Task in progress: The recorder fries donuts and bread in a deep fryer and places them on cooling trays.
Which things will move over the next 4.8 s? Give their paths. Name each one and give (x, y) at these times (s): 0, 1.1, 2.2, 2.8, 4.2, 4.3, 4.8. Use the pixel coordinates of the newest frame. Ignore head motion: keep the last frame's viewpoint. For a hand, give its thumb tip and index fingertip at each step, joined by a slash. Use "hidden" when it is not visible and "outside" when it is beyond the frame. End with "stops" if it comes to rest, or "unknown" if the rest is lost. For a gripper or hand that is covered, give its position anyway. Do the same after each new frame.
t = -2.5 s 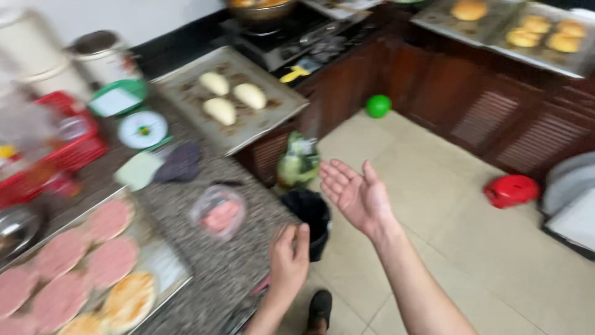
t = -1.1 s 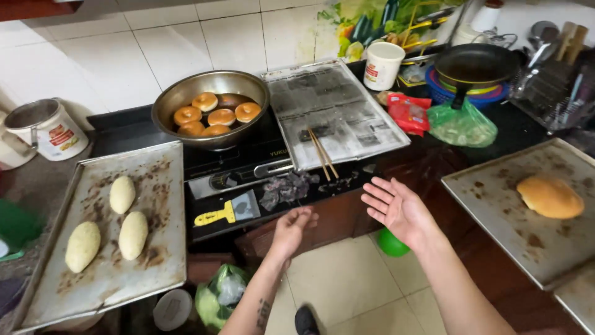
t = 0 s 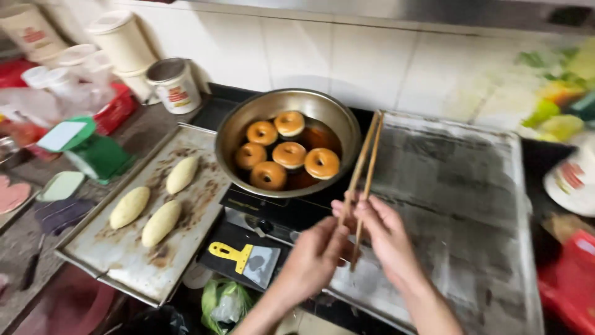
wooden chopstick: (358, 175) (263, 131) (262, 127) (249, 106) stops
wooden chopstick: (367, 186) (333, 149) (343, 149) (351, 131) stops
golden ring donut: (289, 154) (286, 156) (301, 147) (294, 117) stops
golden ring donut: (322, 163) (319, 165) (323, 155) (328, 126) stops
left hand: (345, 231)/(356, 231) (247, 115)/(242, 117) (238, 122)/(244, 123) (219, 105)/(228, 103) stops
right hand: (361, 205)/(346, 199) (354, 142)/(356, 154) (364, 149)/(362, 155) (367, 137)/(363, 144) stops

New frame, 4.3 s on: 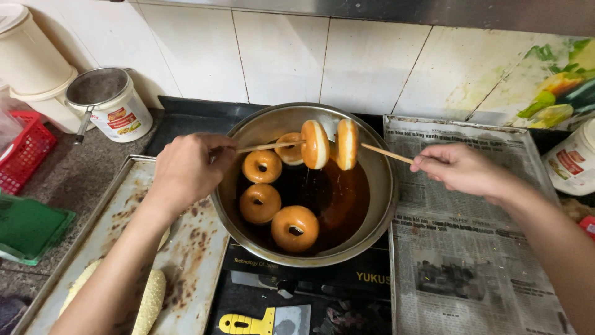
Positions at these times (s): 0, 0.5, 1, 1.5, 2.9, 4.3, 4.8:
wooden chopstick: (265, 147) (263, 146) (263, 133) (264, 143) (262, 175) (318, 215) (330, 218)
wooden chopstick: (390, 154) (388, 154) (398, 132) (403, 139) (388, 157) (409, 174) (416, 177)
golden ring donut: (315, 144) (314, 142) (325, 119) (326, 128) (316, 154) (350, 191) (359, 197)
golden ring donut: (347, 144) (345, 144) (352, 115) (354, 122) (347, 145) (372, 174) (380, 178)
left hand: (226, 155)/(231, 149) (225, 154)/(230, 145) (218, 148)/(225, 136) (221, 163)/(235, 149) (236, 192)/(249, 178) (296, 248)/(295, 226) (310, 254)/(310, 234)
right hand: (420, 165)/(414, 172) (419, 165)/(412, 172) (432, 147)/(421, 153) (440, 154)/(425, 156) (420, 170)/(409, 173) (438, 177)/(427, 179) (445, 180)/(434, 182)

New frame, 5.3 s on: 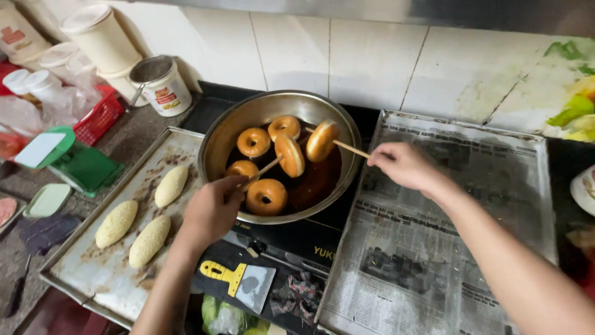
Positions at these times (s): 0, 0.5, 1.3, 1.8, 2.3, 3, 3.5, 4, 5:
wooden chopstick: (263, 171) (382, 173) hidden hidden hidden hidden hidden (193, 163) (218, 165)
wooden chopstick: (355, 151) (493, 178) (499, 180) (483, 161) (475, 167) (475, 174) (378, 142) (288, 188) (301, 185)
golden ring donut: (289, 154) (393, 153) (400, 143) (405, 142) (406, 154) (397, 167) stops
golden ring donut: (322, 140) (460, 155) (473, 167) (458, 156) (453, 164) (449, 177) (433, 179) stops
golden ring donut: (242, 173) (242, 173) (242, 173) (242, 173) (242, 173) (242, 173) (242, 173) (243, 178) (267, 182)
golden ring donut: (266, 197) (266, 197) (266, 197) (266, 197) (266, 197) (266, 197) (266, 197) (269, 201) (300, 192)
left hand: (237, 198)/(244, 181) (361, 226)/(371, 184) (399, 158)/(394, 157) (401, 150)/(394, 149) (399, 148)/(392, 152) (386, 148)/(376, 156) (219, 130)/(214, 136) (160, 156)/(164, 169) (192, 156)/(198, 161)
right hand: (376, 159)/(370, 166) (523, 203)/(508, 204) (520, 186)/(512, 195) (507, 163)/(503, 172) (504, 162)/(504, 172) (510, 168)/(505, 177) (406, 138)/(411, 149) (307, 182)/(315, 189) (315, 185)/(324, 197)

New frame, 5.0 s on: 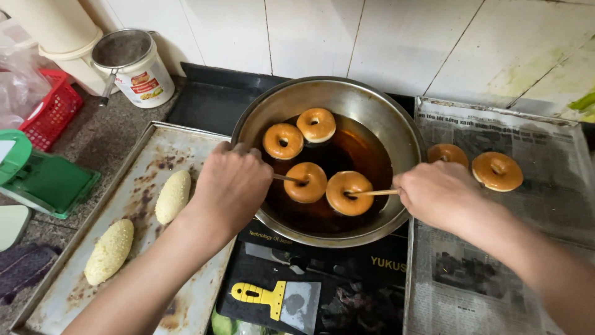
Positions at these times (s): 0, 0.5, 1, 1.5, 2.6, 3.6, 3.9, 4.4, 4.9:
wooden chopstick: (282, 178) (273, 180) (268, 162) (268, 150) (272, 154) (274, 157) (273, 154) (274, 156) (267, 142)
wooden chopstick: (378, 193) (385, 186) (393, 162) (411, 149) (408, 149) (408, 150) (408, 150) (404, 149) (415, 132)
golden ring donut: (305, 182) (313, 179) (324, 147) (324, 134) (333, 138) (331, 139) (326, 135) (327, 138) (325, 118)
golden ring donut: (350, 193) (350, 187) (348, 152) (361, 138) (359, 139) (358, 139) (361, 138) (356, 137) (364, 115)
left hand: (250, 170)/(252, 174) (247, 182)/(258, 178) (229, 175)/(242, 164) (223, 166)/(237, 152) (233, 167)/(245, 154) (236, 174)/(249, 159) (234, 173)/(245, 157) (240, 178)/(252, 161) (228, 172)/(242, 149)
right hand: (402, 193)/(407, 204) (416, 183)/(411, 188) (432, 174)/(420, 175) (450, 164)/(434, 161) (447, 164)/(434, 160) (446, 164)/(432, 160) (445, 166)/(431, 159) (445, 165)/(431, 160) (460, 151)/(444, 147)

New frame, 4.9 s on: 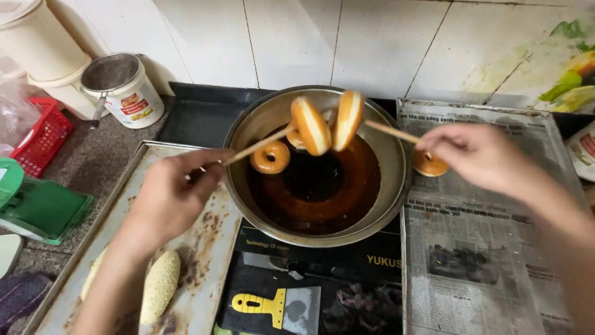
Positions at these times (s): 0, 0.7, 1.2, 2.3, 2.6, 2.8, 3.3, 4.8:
wooden chopstick: (254, 148) (269, 172) (274, 169) (295, 181) (316, 179) (326, 202) (451, 230) (482, 205)
wooden chopstick: (394, 132) (380, 155) (388, 150) (409, 144) (428, 135) (416, 152) (538, 173) (592, 179)
golden ring donut: (311, 126) (310, 160) (313, 157) (314, 153) (323, 146) (327, 170) (418, 194) (429, 206)
golden ring donut: (348, 120) (341, 150) (348, 142) (358, 135) (367, 124) (362, 145) (480, 150) (551, 179)
left hand: (217, 178)/(230, 156) (243, 190)/(253, 175) (247, 195)/(259, 174) (273, 216)/(277, 195) (289, 223)/(295, 199) (309, 232)/(312, 213) (434, 284)/(441, 249) (460, 235)/(456, 232)
right hand: (436, 147)/(422, 144) (410, 162)/(403, 161) (421, 163)/(409, 161) (444, 154)/(432, 154) (465, 147)/(449, 145) (447, 161)/(431, 161) (576, 198)/(555, 195) outside

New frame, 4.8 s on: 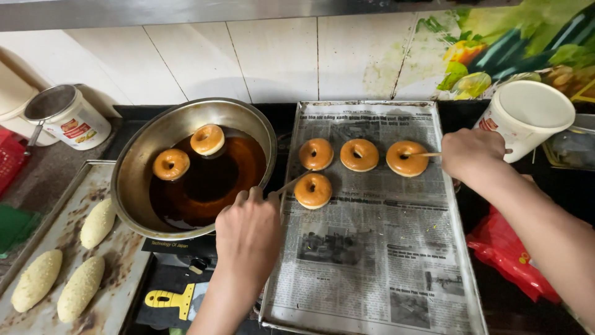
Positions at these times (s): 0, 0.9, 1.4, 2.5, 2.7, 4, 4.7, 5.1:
wooden chopstick: (286, 186) (93, 161) (97, 164) (122, 171) (130, 173) (84, 159) (79, 158) (79, 158)
wooden chopstick: (429, 154) (229, 117) (199, 130) (203, 157) (202, 160) (228, 134) stops
golden ring donut: (407, 158) (390, 152) stops
golden ring donut: (171, 165) (171, 165) (167, 162) (181, 166) (184, 169) (187, 138) (181, 137) (181, 139)
golden ring donut: (207, 140) (207, 140) (203, 136) (215, 161) (215, 165) (217, 130) stops
left hand: (262, 214)/(264, 212) (54, 183)/(71, 184) (58, 177)/(77, 178) (97, 174)/(104, 181) (102, 174)/(112, 180) (46, 181)/(62, 168) (41, 180)/(57, 166) (41, 181)/(57, 166)
right hand: (457, 154)/(461, 157) (251, 118)/(255, 121) (208, 126)/(218, 132) (210, 156)/(225, 162) (208, 158)/(223, 163) (252, 140)/(246, 140) stops

